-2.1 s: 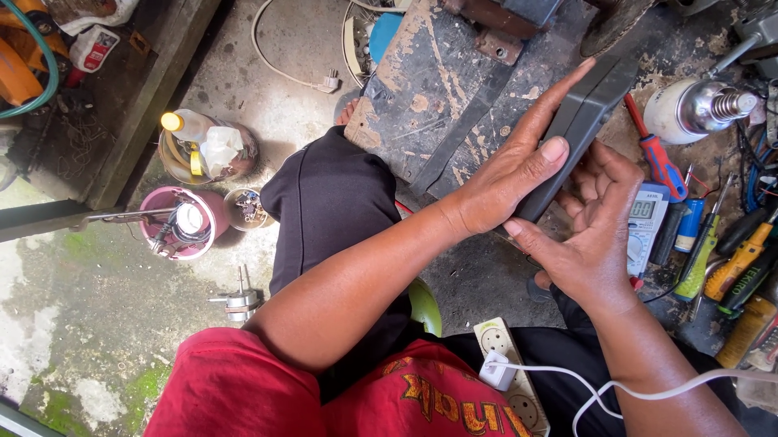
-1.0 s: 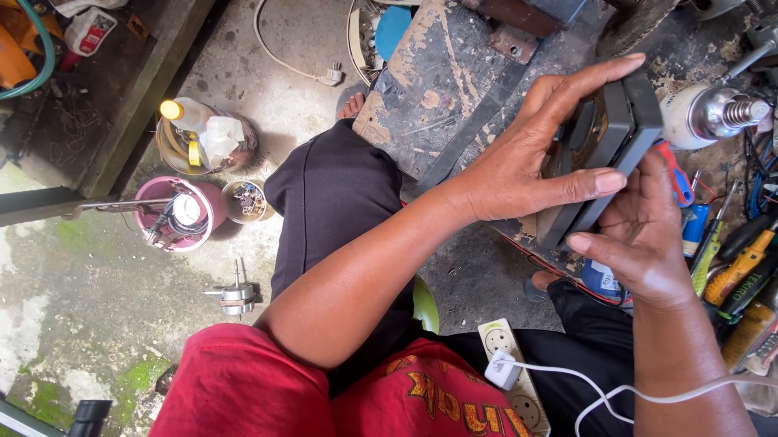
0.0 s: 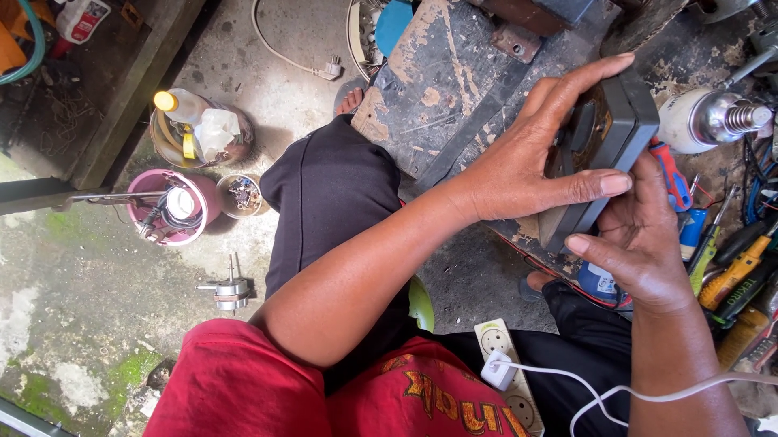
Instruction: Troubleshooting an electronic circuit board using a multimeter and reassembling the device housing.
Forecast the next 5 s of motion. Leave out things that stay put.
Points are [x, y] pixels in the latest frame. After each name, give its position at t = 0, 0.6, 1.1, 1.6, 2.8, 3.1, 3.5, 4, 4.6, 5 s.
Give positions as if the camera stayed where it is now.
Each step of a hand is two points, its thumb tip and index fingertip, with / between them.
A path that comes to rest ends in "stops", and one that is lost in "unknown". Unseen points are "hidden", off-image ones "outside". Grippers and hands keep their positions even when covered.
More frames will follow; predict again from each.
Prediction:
dark grey analog multimeter: [598, 152] [597, 152] [599, 149] [592, 148] [578, 139] [567, 135] [555, 136] [570, 131] stops
left hand: [619, 186]/[617, 66] [618, 181]/[624, 75] [619, 176]/[624, 67] [610, 176]/[617, 73] [578, 99]/[595, 45] [546, 96]/[557, 59] [530, 110]/[546, 54] [544, 128]/[562, 58] [545, 131]/[565, 63] [545, 131]/[569, 65]
right hand: [580, 248]/[618, 141] [577, 249]/[618, 141] [585, 244]/[619, 136] [575, 246]/[609, 140] [537, 219]/[604, 131] [527, 208]/[580, 130] [522, 216]/[593, 134] [533, 212]/[625, 137] [689, 189]/[701, 171] [775, 195]/outside

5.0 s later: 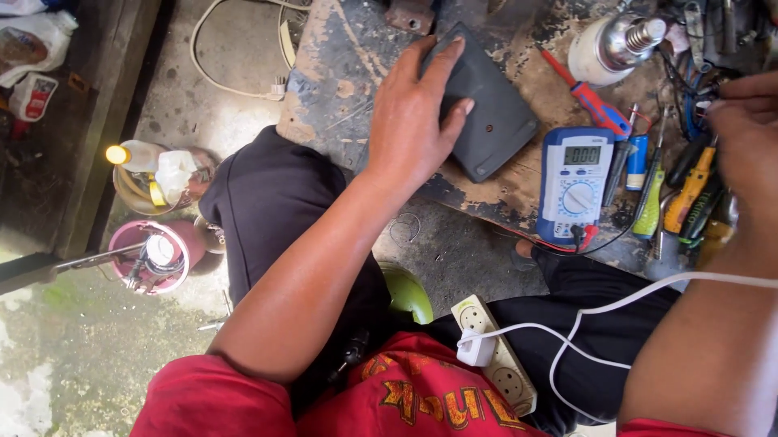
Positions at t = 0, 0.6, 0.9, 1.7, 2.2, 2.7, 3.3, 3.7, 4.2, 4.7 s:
black-handled screwdriver: [617, 166] [617, 166] [627, 161] [581, 129] [548, 116] [547, 126] [530, 120] [521, 123] [525, 122] [528, 120]
left hand: [460, 106]/[456, 39] [465, 109]/[471, 42] [463, 109]/[463, 39] [476, 123]/[468, 44] stops
right hand: [720, 112]/[729, 91] [631, 192]/[653, 196] [620, 184]/[648, 188] [587, 131]/[607, 111] [556, 113]/[573, 95] [560, 106]/[582, 115] [534, 126]/[534, 81] [535, 118]/[539, 62] [530, 119]/[548, 63] [529, 105]/[555, 60]

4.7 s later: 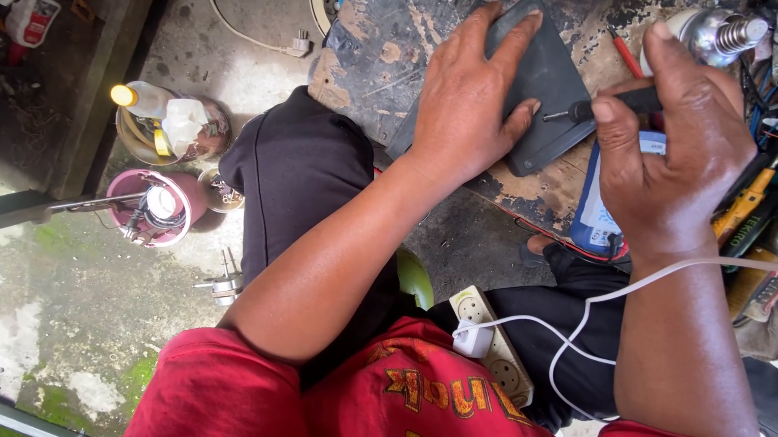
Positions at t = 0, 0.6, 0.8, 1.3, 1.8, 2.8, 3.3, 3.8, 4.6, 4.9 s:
black-handled screwdriver: [608, 104] [610, 110] [603, 110] [599, 109] [600, 111] [592, 112] [589, 111] [598, 107] stops
left hand: [523, 103]/[530, 11] [516, 173]/[541, 49] stops
right hand: [602, 88]/[654, 35] [585, 104]/[619, 55] [583, 113]/[613, 53] [606, 111]/[641, 36] [600, 111]/[647, 32] [597, 102]/[623, 49] [597, 107]/[627, 44] [601, 96]/[634, 64] [591, 110]/[613, 84] [592, 106]/[613, 84]

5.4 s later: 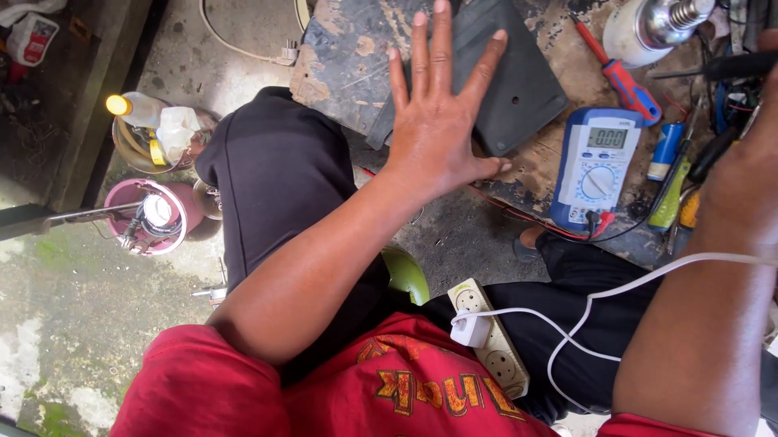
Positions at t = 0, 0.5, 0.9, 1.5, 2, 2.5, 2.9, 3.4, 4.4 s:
dark grey analog multimeter: [506, 75] [500, 62] [497, 57] [494, 68] [496, 61] [500, 59] [522, 70] [563, 128] [491, 123]
black-handled screwdriver: [729, 68] [728, 68] [701, 114] [694, 121] stops
blue and white digital multimeter: [597, 169] [597, 169] [597, 169] [592, 171] [586, 166] [590, 166] [601, 170] [621, 174] [621, 174]
left hand: [498, 160]/[500, 33] [512, 145]/[488, 12] [513, 139]/[483, 10] [495, 146]/[493, 23] [495, 143]/[491, 27] [497, 142]/[492, 31] [511, 148]/[479, 33] [481, 165]/[528, 161] [460, 114]/[420, 131]
right hand: outside/[754, 35] [737, 85]/[749, 53] [714, 150]/[709, 116] [598, 191]/[618, 200] [590, 186]/[602, 207] [560, 211]/[642, 166] [566, 216]/[644, 194] [490, 195]/[624, 159] [508, 213]/[582, 169]

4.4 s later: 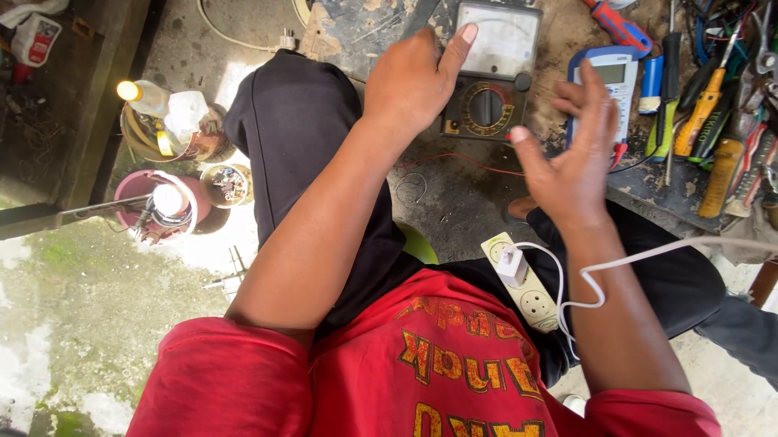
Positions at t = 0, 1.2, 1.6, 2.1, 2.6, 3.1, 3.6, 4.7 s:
dark grey analog multimeter: [490, 70] [483, 48] stops
left hand: [468, 35]/[429, 71] [267, 96]/[252, 40] [249, 114]/[235, 54] [263, 111]/[244, 55] [438, 127]/[439, 78] [439, 148]/[444, 89] [433, 130]/[427, 76] outside
right hand: [521, 133]/[587, 63] [706, 193]/[750, 173] [729, 197]/[767, 181] [724, 188]/[756, 177] [728, 179]/[762, 167] [716, 179]/[755, 164] [722, 171]/[764, 155] [701, 184]/outside

